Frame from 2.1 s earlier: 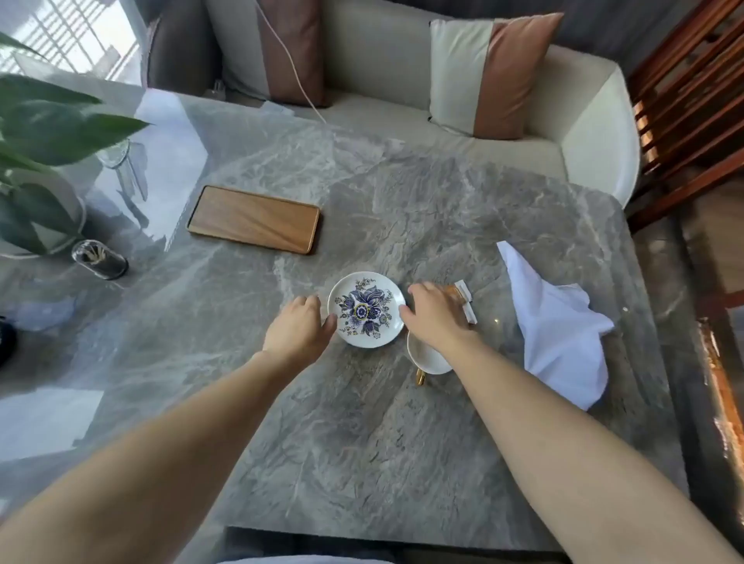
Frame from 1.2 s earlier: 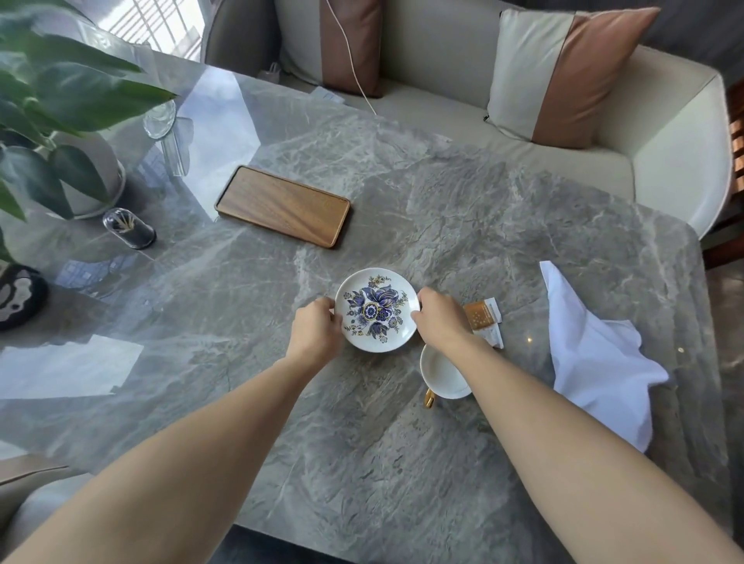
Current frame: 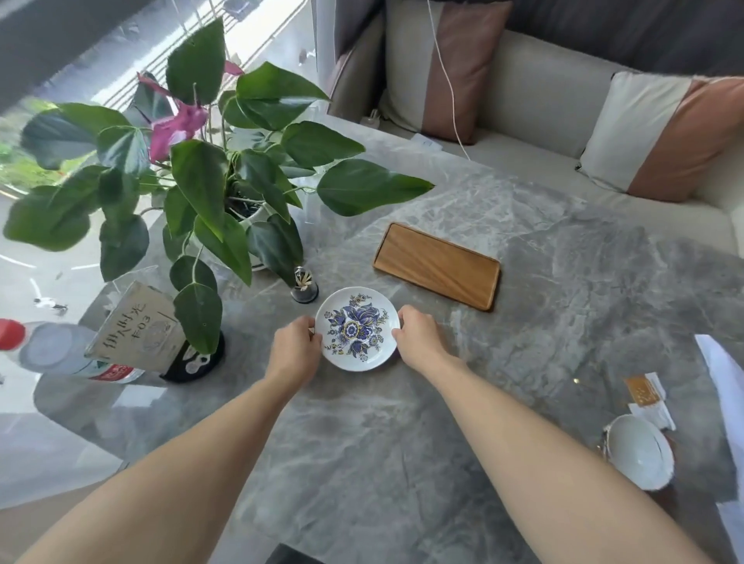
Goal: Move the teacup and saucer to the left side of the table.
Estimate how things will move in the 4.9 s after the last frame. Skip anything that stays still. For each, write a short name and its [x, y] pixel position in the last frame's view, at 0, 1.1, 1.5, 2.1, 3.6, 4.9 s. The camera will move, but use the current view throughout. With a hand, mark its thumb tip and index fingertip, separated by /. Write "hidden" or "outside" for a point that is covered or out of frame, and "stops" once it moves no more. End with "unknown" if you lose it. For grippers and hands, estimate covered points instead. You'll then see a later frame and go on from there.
white teacup with gold handle: [637, 452] [637, 452] [644, 453] [639, 451] [374, 326] hidden
left hand: [314, 333]/[316, 326] [451, 377]/[439, 367] [600, 450]/[580, 413] [606, 444]/[612, 454] [343, 333]/[346, 347] [396, 338]/[380, 297]
right hand: [394, 330]/[398, 327] [524, 387]/[532, 377] [663, 466]/[682, 444] [662, 470]/[661, 450] [394, 330]/[388, 314] [416, 340]/[442, 304]

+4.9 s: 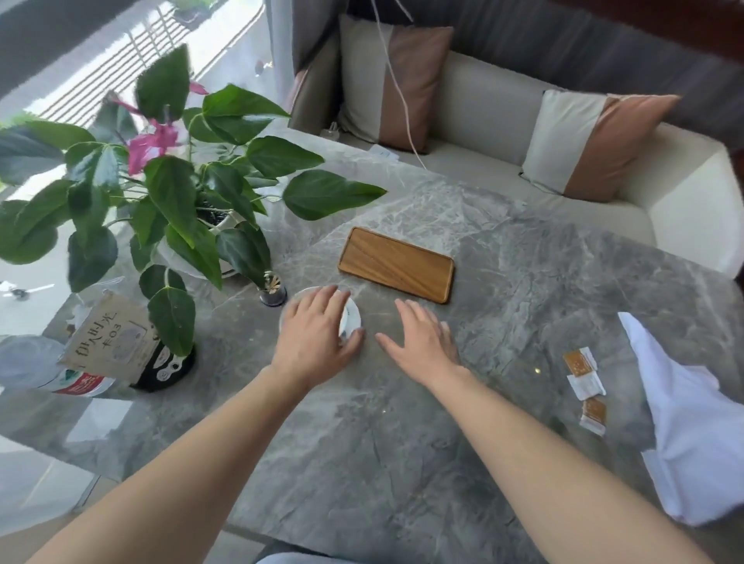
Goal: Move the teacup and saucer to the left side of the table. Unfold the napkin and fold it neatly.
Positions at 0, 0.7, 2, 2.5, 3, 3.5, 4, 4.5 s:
white cloth napkin: [692, 424] [692, 424] [644, 431] [672, 427] outside outside outside [714, 278]
left hand: [359, 328]/[343, 294] [589, 404]/[559, 355] [707, 369]/[688, 361] [715, 359]/[706, 368] outside outside [720, 109]/[709, 116] [626, 250]/[603, 254]
right hand: [378, 331]/[400, 298] [615, 405]/[630, 370] [713, 383]/[714, 379] outside outside outside outside outside

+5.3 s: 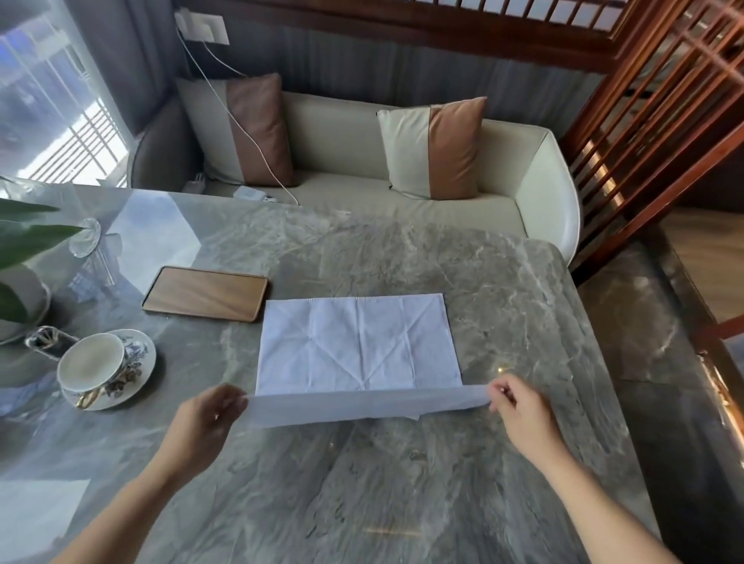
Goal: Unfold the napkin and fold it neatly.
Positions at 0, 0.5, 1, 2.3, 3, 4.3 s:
white cloth napkin: [358, 363] [361, 345] [361, 345] [359, 337] [346, 379] [299, 374]
left hand: [240, 406]/[241, 409] [253, 306]/[256, 312] [262, 301]/[266, 304] [266, 376]/[256, 392] [230, 429]/[222, 443] [296, 329]/[290, 337]
right hand: [492, 393]/[491, 400] [463, 302]/[462, 308] [445, 293]/[446, 298] [452, 349]/[463, 367] [451, 397]/[453, 400] [282, 390]/[274, 384]

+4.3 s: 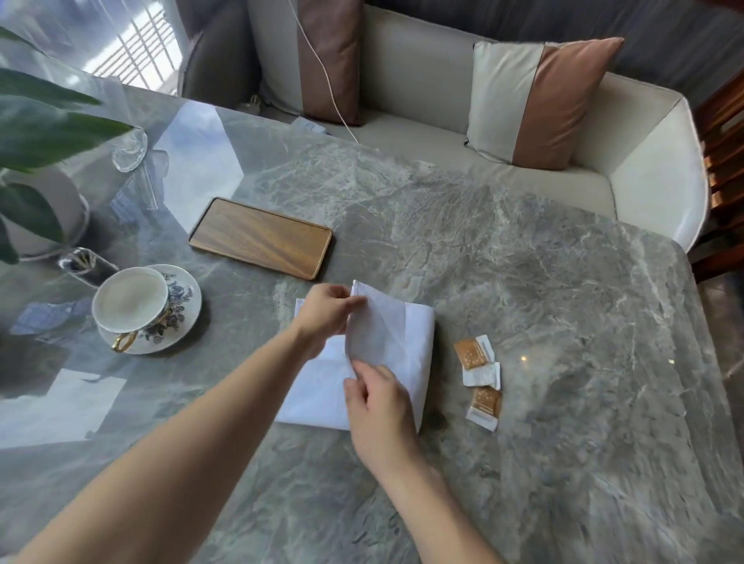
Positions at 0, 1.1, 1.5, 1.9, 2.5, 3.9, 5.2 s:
white cloth napkin: [366, 355] [350, 364] [348, 365] [350, 362] [350, 362] [348, 366] [366, 326]
left hand: [369, 301]/[364, 311] [301, 308]/[299, 305] [286, 312]/[283, 306] [301, 394]/[294, 354] [335, 374]/[321, 332] [303, 344]/[285, 357] [305, 340]/[307, 334]
right hand: [353, 377]/[342, 366] [273, 402]/[284, 409] [284, 416]/[285, 404] [377, 398]/[396, 356] [366, 377]/[377, 335] [395, 357]/[412, 367] [428, 354]/[423, 344]

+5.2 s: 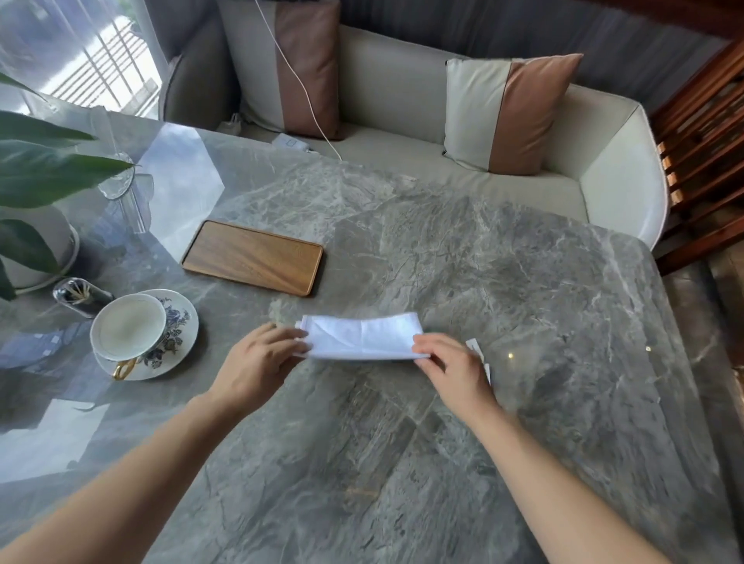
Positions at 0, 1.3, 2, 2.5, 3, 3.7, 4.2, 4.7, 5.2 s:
white cloth napkin: [362, 337] [354, 379] [321, 376] [318, 379] [323, 378] [291, 359] [210, 383] [134, 431] [122, 423]
left hand: [304, 355]/[305, 349] [342, 389]/[335, 351] [298, 384]/[292, 355] [301, 401]/[302, 359] [304, 384]/[288, 378] [279, 376]/[289, 374] [178, 391]/[181, 376] [92, 433]/[98, 431] [81, 431]/[77, 393]
right hand: [422, 360]/[417, 351] [392, 376]/[403, 380] [319, 424]/[315, 373] [321, 398]/[327, 355] [342, 378]/[360, 373] [304, 357]/[296, 344] [232, 370]/[241, 384] [161, 414]/[169, 426] [142, 420]/[158, 404]

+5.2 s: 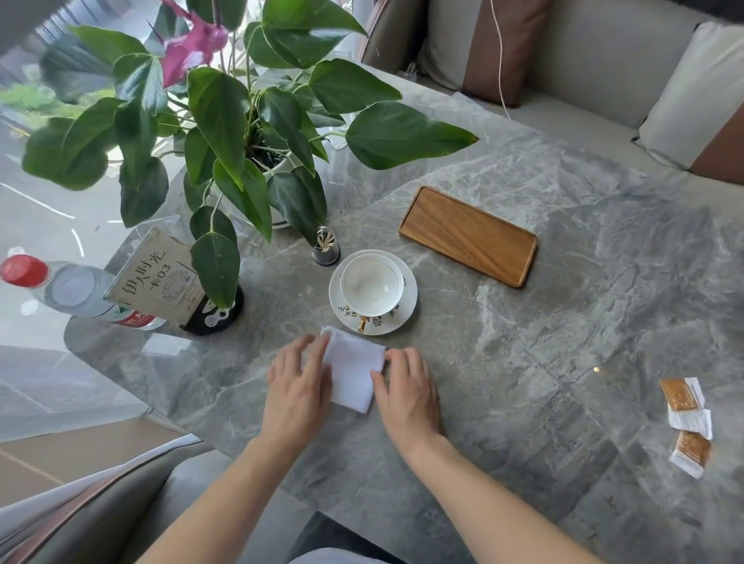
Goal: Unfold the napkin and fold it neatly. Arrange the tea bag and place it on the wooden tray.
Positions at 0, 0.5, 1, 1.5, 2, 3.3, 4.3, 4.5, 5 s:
orange and white tea bag packet: [681, 393] [681, 393] [681, 393] [681, 393] [690, 392] [675, 406] [629, 411] [623, 410] [605, 391]
orange and white tea bag packet: [689, 421] [689, 421] [689, 421] [689, 421] [696, 424] [721, 418] [625, 409] [620, 409] [604, 390]
orange and white tea bag packet: [691, 454] [691, 454] [691, 454] [691, 454] [691, 454] [691, 454] [693, 440] [694, 436] [633, 411]
left hand: [325, 369]/[322, 335] [338, 381]/[335, 339] [494, 420]/[478, 385] [674, 429]/[647, 401] [688, 397]/[673, 376] [675, 406]/[671, 410] [627, 417]/[624, 411] [620, 415]/[621, 410] [606, 397]/[606, 389]
right hand: [374, 375]/[387, 363] [358, 396]/[377, 349] [544, 430]/[561, 411] [727, 467]/[739, 466] [695, 441]/[703, 423] [734, 426]/[741, 427] [683, 441]/[705, 445] [701, 434]/[699, 427] [628, 401]/[639, 383]

